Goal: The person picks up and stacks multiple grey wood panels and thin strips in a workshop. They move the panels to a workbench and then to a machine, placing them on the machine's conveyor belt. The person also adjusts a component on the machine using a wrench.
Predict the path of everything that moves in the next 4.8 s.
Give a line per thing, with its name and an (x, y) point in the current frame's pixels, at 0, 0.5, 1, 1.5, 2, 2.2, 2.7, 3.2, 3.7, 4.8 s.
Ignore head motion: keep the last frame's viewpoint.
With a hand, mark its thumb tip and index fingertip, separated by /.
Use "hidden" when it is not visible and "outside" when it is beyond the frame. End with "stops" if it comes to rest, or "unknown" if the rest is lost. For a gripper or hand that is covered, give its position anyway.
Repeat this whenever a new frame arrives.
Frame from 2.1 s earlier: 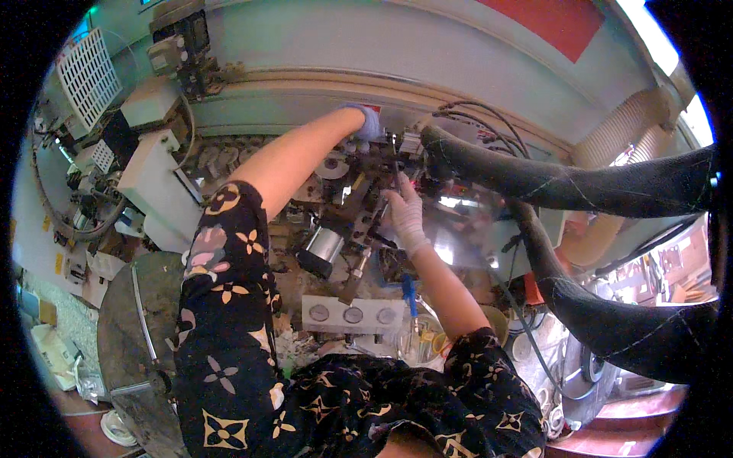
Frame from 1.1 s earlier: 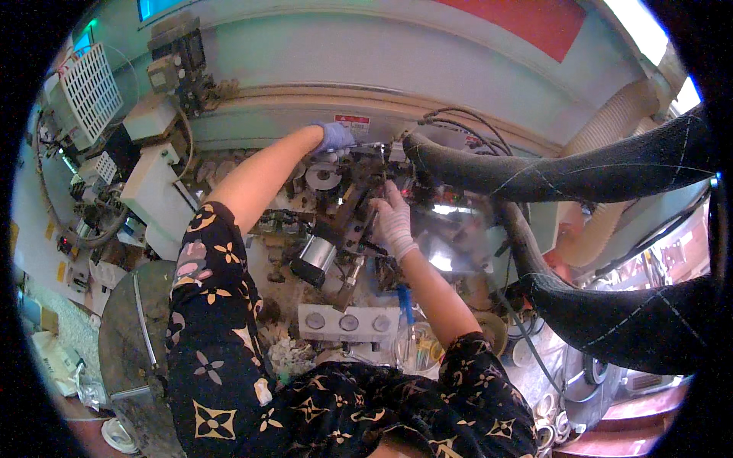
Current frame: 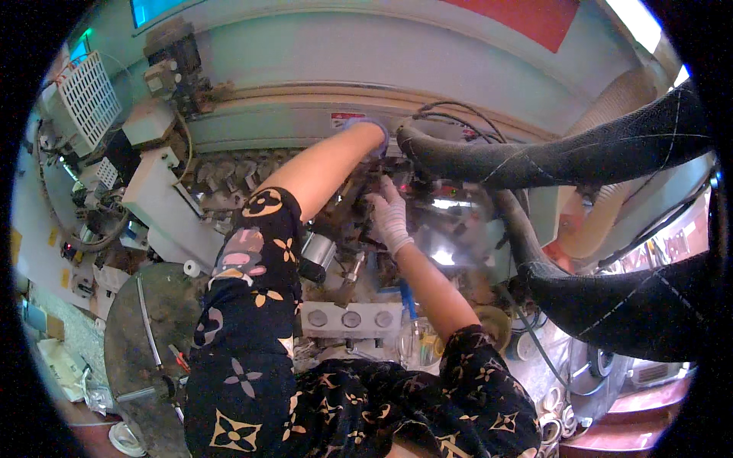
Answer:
left hand: (365, 161)/(360, 157) (370, 169)/(362, 165) (369, 171)/(362, 169) (369, 170)/(365, 165) (390, 168)/(387, 164) (395, 167)/(391, 162) (390, 166)/(389, 160) (398, 176)/(390, 178) (355, 89)/(363, 107) (375, 149)/(372, 139)
right hand: (371, 199)/(379, 178) (371, 195)/(381, 175) (376, 190)/(381, 179) (379, 186)/(380, 178) (384, 181)/(377, 180) (386, 185)/(381, 185) (383, 194)/(387, 189) (381, 194)/(380, 188) (378, 195)/(376, 197) (382, 197)/(394, 176)

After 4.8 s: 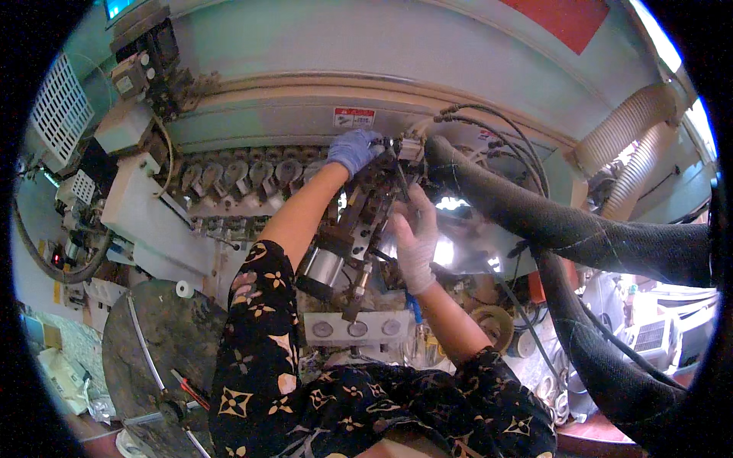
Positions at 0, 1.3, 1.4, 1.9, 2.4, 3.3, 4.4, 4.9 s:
steel wrench with a dark shaft: (401, 179) (408, 82) (386, 159) (453, 301) (448, 319) (411, 189) (400, 71) (411, 87)
small silver wrench: (380, 144) (387, 141) (387, 141) (388, 141) (378, 143) (248, 206) (241, 219) (282, 104)
left hand: (384, 149)/(379, 137) (385, 147)/(380, 138) (384, 146)/(378, 140) (385, 143)/(378, 136) (377, 144)/(373, 130) (235, 206)/(248, 188) (235, 232)/(252, 219) (284, 97)/(304, 100)
right hand: (399, 215)/(413, 190) (390, 91)/(398, 69) (378, 153)/(382, 126) (449, 316)/(455, 300) (456, 323)/(460, 321) (412, 212)/(411, 210) (385, 67)/(400, 61) (401, 81)/(417, 75)

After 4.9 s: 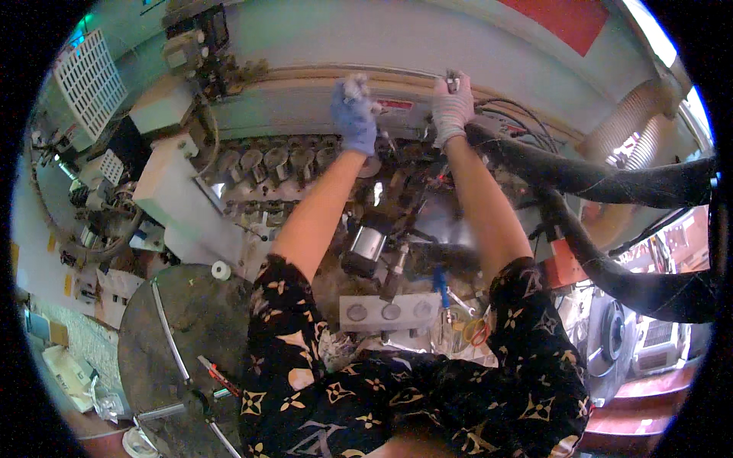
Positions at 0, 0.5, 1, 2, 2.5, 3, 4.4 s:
small silver wrench: (347, 88) (431, 77) (433, 76) (431, 85) (430, 90) (433, 83) (429, 121)
left hand: (351, 82)/(366, 86) (419, 60)/(422, 66) (421, 54)/(423, 59) (425, 69)/(428, 73) (432, 92)/(432, 80) (437, 88)/(437, 79) (433, 124)/(432, 104)
right hand: (444, 78)/(456, 74) (457, 72)/(453, 73) (456, 72)/(453, 73) (452, 70)/(449, 73) (451, 67)/(449, 71) (452, 68)/(453, 69) (455, 53)/(456, 58)

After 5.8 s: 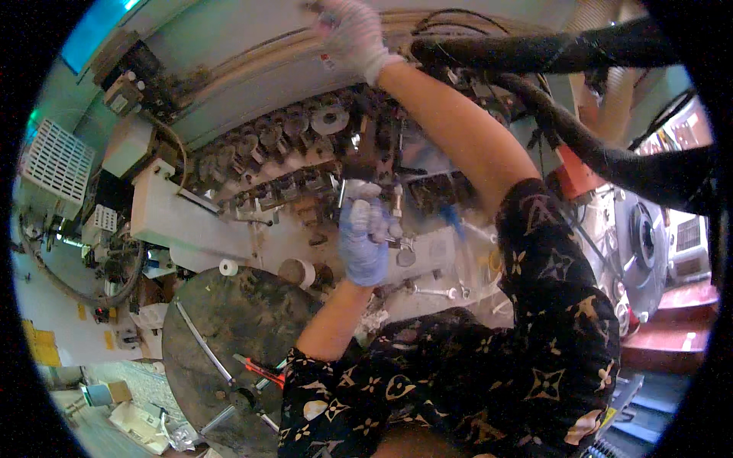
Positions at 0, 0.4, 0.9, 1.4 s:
steel wrench with a dark shaft: (314, 9) (477, 273) hidden hidden
small silver wrench: (342, 195) (464, 262) hidden hidden
left hand: (359, 204)/(372, 193) (468, 267)/(471, 263) (507, 301)/(509, 288) (489, 307)/(485, 302)
right hand: (319, 18)/(317, 13) (475, 255)/(475, 241) (528, 314)/(527, 307) (544, 364)/(542, 362)

